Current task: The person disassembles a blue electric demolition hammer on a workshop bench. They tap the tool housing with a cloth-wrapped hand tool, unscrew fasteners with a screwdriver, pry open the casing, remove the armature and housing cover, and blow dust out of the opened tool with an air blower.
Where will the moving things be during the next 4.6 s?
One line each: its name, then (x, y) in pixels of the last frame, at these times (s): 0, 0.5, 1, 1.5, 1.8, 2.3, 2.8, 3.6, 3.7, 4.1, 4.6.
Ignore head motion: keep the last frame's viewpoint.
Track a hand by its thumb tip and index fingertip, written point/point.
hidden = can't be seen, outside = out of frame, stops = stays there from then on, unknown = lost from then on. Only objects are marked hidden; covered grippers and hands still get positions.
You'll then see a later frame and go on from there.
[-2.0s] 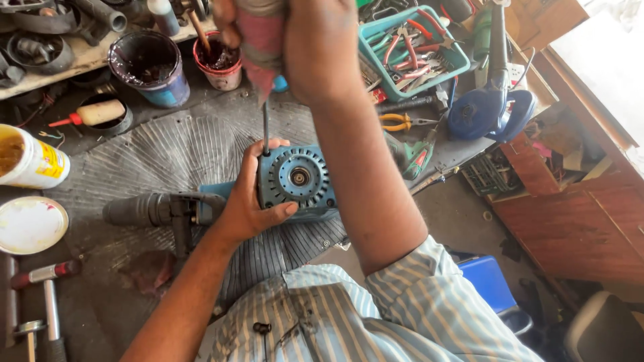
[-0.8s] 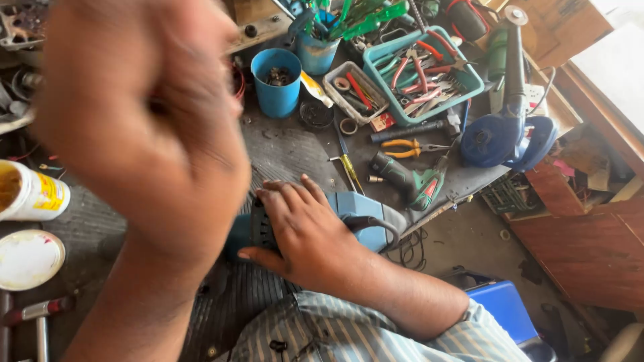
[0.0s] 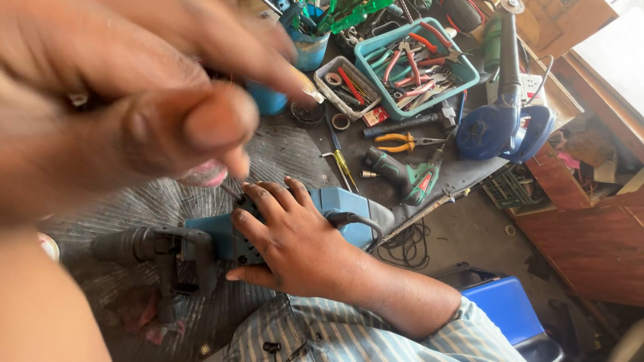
blue demolition hammer: (223, 237) (224, 236) (225, 238) (224, 233) (223, 234) (224, 236) (237, 243) (254, 243) (229, 234) (214, 238) (225, 247)
pink cloth-wrapped screwdriver: (204, 173) (226, 180) (246, 188) (222, 146) (244, 178) (246, 154) (206, 51) (154, 93) (198, 78) (213, 111) (206, 169)
blue vented housing cover: (257, 236) (252, 245) (251, 245) (248, 243) (248, 245) (250, 246) (247, 246) (303, 192) (301, 196) (293, 210) (284, 219)
left hand: (249, 156)/(273, 157) (235, 119)/(278, 134) (173, 146)/(216, 197) (247, 150)/(281, 151) (201, 150)/(246, 163) (260, 120)/(289, 125) (185, 35)/(221, 25) (264, 200)/(254, 171) (278, 211)/(265, 170) (292, 199)/(290, 167) (280, 169)/(284, 174)
right hand: (233, 278)/(240, 211) (234, 279)/(236, 194) (229, 282)/(243, 212) (228, 280)/(226, 196) (228, 279)/(229, 196) (230, 280)/(239, 204) (230, 280)/(238, 203) (129, 131)/(190, 22) (166, 77)/(200, 23) (238, 30)/(191, 16) (215, 28)/(219, 87)

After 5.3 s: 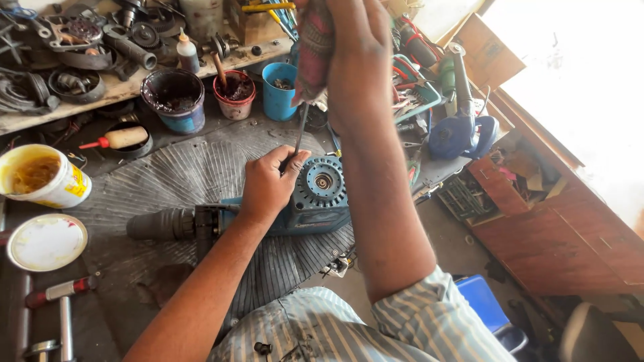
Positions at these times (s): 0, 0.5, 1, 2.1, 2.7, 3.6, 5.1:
blue demolition hammer: (274, 215) (274, 216) (268, 213) (269, 215) (269, 212) (270, 208) (256, 232)
pink cloth-wrapped screwdriver: (309, 80) (304, 85) (312, 86) (295, 101) (218, 105) (190, 141) (190, 141)
left hand: (308, 155)/(301, 158) (308, 152)/(301, 155) (312, 131)/(317, 123) (314, 143)/(296, 137) (247, 138)/(250, 143) (290, 250)/(266, 177) (278, 191)/(263, 168)
right hand: (342, 3)/(317, 24) (334, 0)/(300, 20) (342, 9)/(300, 34) (308, 118)/(310, 96) (296, 169)/(296, 157) (336, 173)/(340, 148) (368, 202)/(350, 204)

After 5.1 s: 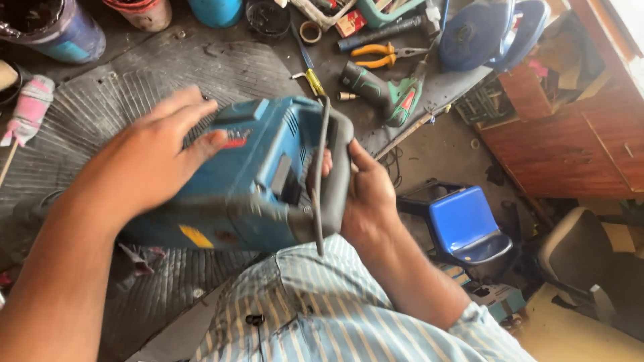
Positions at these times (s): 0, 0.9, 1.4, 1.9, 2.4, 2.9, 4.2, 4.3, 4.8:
blue demolition hammer: (206, 196) (191, 97) (197, 98) (164, 106) (222, 193) (237, 207) (231, 194) (232, 194) (252, 200)
blue vented housing cover: hidden (159, 66) (160, 74) (204, 101) (238, 121) (215, 129) (282, 201) (277, 198) (276, 209)
left hand: (223, 144)/(206, 104) (216, 124)/outside (209, 131)/(159, 13) (201, 154)/(117, 1) (255, 239)/(252, 221) (267, 259)/(224, 222) (289, 246)/(277, 135) (287, 242)/(264, 125) (278, 256)/(261, 150)
right hand: (351, 140)/(327, 149) (374, 71)/(365, 68) (308, 12)/(277, 3) (245, 75)/outside (356, 118)/(356, 112) (376, 147)/(338, 158) (333, 218)/(320, 161) (311, 207)/(313, 176) (322, 194)/(329, 178)

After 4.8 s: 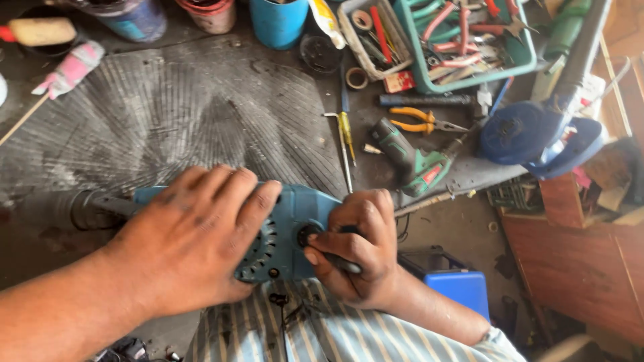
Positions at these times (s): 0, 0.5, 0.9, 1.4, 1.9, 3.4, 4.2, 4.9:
blue demolition hammer: (236, 226) (202, 207) (180, 218) (182, 222) (179, 224) (189, 219) (175, 205) (187, 204)
blue vented housing cover: (257, 243) (267, 208) (259, 218) (264, 217) (264, 238) (229, 111) (217, 114) (217, 114)
left hand: (245, 288)/(265, 178) (245, 257)/(224, 144) (265, 250)/(249, 160) (268, 252)/(255, 165) (262, 316)/(260, 183) (231, 154)/(240, 87) (180, 244)/(238, 189) (264, 283)/(258, 190)
right hand: (307, 246)/(318, 236) (339, 272)/(323, 181) (282, 271)/(245, 156) (273, 264)/(251, 151) (357, 204)/(339, 165) (362, 229)/(359, 206) (386, 247)/(370, 233) (372, 238)/(362, 223)

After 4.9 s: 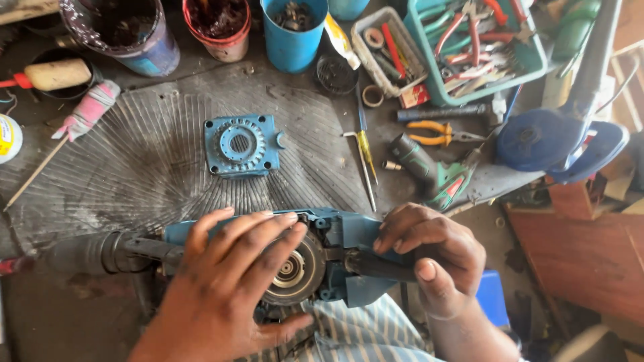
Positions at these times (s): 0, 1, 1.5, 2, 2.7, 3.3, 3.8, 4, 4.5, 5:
blue demolition hammer: (241, 256) (242, 228) (247, 250) (234, 220) (219, 236) (236, 257) (236, 257) (236, 257) (236, 257) (252, 237)
small yellow screwdriver: (365, 153) (365, 153) (365, 153) (365, 153) (365, 153) (365, 142) outside (298, 360) (298, 332) (281, 333)
left hand: (305, 317)/(293, 223) (199, 227)/(192, 218) (226, 288)/(215, 260) (190, 311)/(186, 286) (174, 279)/(162, 273) (220, 323)/(218, 315) (346, 344)/(358, 318) (305, 303)/(323, 296) (323, 279)/(334, 279) (311, 264)/(317, 273)
right hand: (421, 269)/(402, 249) (377, 116)/(371, 120) (429, 188)/(414, 169) (388, 149)/(391, 137) (347, 163)/(353, 154) (343, 139)/(347, 119) (376, 355)/outside (343, 343)/(338, 350) (381, 233)/(436, 168) (407, 202)/(410, 155)

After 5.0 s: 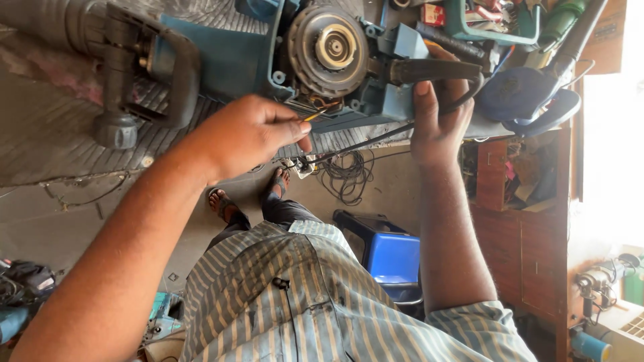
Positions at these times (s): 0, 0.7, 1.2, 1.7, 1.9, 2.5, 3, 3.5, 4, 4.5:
blue demolition hammer: (262, 70) (261, 69) (256, 70) (251, 68) (250, 68) (252, 68) (261, 69) (261, 70) (258, 73) (242, 70)
small yellow screwdriver: (312, 118) (330, 128) (319, 131) (332, 127) (343, 141) (318, 131) (309, 118) (310, 140) (301, 131) (318, 149)
left hand: (308, 130)/(305, 148) (340, 139)/(350, 162) (303, 148)/(316, 171) (317, 146)/(335, 160) (323, 143)/(339, 153) (302, 152)/(307, 161) (309, 140)/(313, 155) (331, 153)/(338, 168) (318, 150)/(315, 172) (285, 169)/(293, 189)
right hand: (423, 83)/(433, 48) (425, 82)/(430, 48) (420, 88)/(424, 54) (416, 90)/(419, 55) (415, 91)/(417, 59) (422, 94)/(421, 59) (439, 100)/(441, 64) (446, 103)/(447, 72) (444, 108)/(446, 75) (402, 114)/(416, 76)

